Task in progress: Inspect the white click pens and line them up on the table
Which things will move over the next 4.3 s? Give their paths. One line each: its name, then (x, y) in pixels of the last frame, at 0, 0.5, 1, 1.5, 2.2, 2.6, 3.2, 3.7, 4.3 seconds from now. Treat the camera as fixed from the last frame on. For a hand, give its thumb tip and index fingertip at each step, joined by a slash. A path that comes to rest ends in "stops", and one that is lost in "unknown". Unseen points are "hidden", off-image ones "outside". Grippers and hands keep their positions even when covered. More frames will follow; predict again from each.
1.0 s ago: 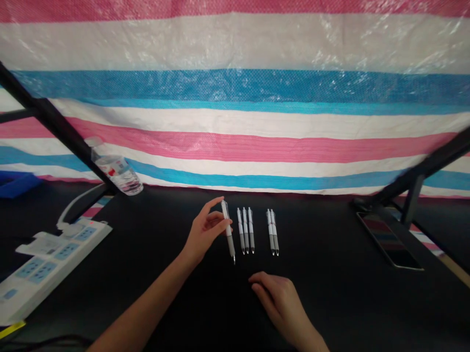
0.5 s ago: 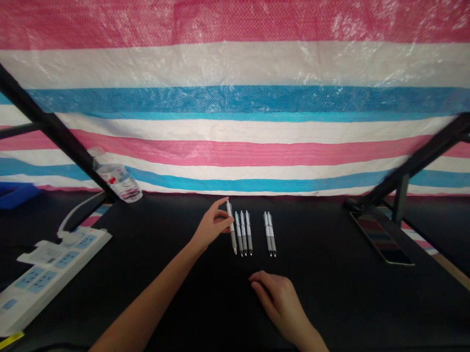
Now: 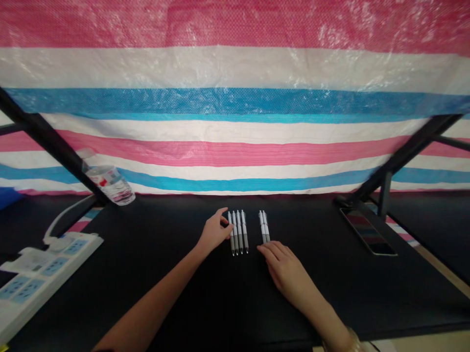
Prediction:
white click pen with grey grip: (263, 231) (261, 231) (276, 237) (251, 255) (246, 265) (244, 263) (242, 260) (243, 256) (246, 251)
left hand: (232, 226)/(229, 209) (235, 240)/(232, 223) (232, 236)/(226, 241) (233, 257)/(237, 274) (223, 268)/(227, 274) (222, 262)/(223, 281) (220, 259)/(223, 277) (219, 258)/(218, 276) (216, 253)/(216, 272)
right hand: (270, 261)/(256, 250) (263, 252)/(256, 253) (287, 239)/(290, 238) (277, 255)/(275, 252) (267, 268)/(263, 261) (271, 262)/(273, 280) (271, 257)/(274, 279) (271, 257)/(272, 260) (291, 250)/(292, 253)

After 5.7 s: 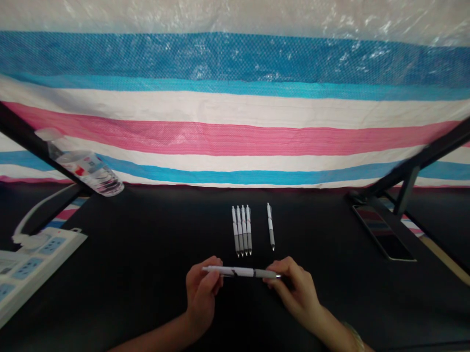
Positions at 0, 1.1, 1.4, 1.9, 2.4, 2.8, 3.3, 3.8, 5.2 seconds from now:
white click pen with grey grip: (242, 272) (242, 268) (243, 261) (239, 255) (233, 254) (233, 256) (231, 254) (228, 243) (231, 231)
white click pen with grey grip: (271, 226) (271, 226) (271, 226) (271, 226) (271, 226) (271, 226) (271, 226) (271, 226) (271, 237)
left hand: (217, 266)/(219, 287) (218, 260)/(220, 280) (241, 260)/(238, 261) (239, 251)/(240, 244) (237, 245)/(230, 222) (237, 244)/(230, 222) (236, 242)/(229, 221) (232, 232)/(223, 212) (234, 255)/(240, 259)
right hand: (270, 278)/(269, 281) (265, 280)/(266, 276) (263, 280)/(267, 282) (257, 278)/(258, 282) (256, 281)/(250, 279) (256, 281)/(250, 280) (256, 281)/(250, 280) (256, 281)/(249, 278) (278, 259)/(265, 250)

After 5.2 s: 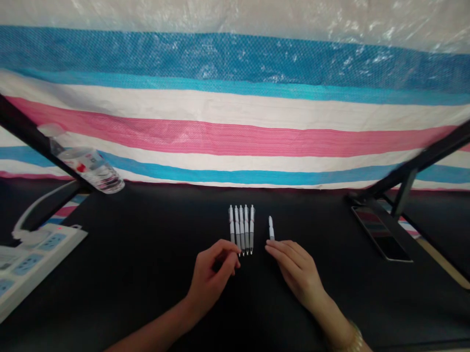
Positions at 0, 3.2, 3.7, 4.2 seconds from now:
white click pen with grey grip: (272, 236) (242, 272) (247, 268) (249, 265)
left hand: (235, 253)/(241, 258) (217, 263)/(220, 293) (216, 260)/(217, 282) (214, 259)/(214, 286)
right hand: (278, 257)/(265, 249) (276, 273)/(272, 279) (290, 267)/(292, 267) (305, 263)/(303, 263)

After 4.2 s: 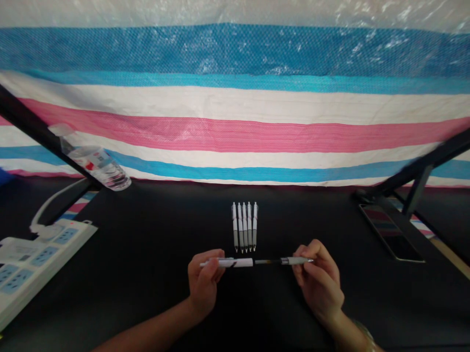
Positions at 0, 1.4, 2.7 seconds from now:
white click pen with grey grip: (251, 262) (245, 265) (242, 266)
right hand: (309, 261)/(307, 261) (272, 274)/(269, 257) (267, 278)/(263, 274)

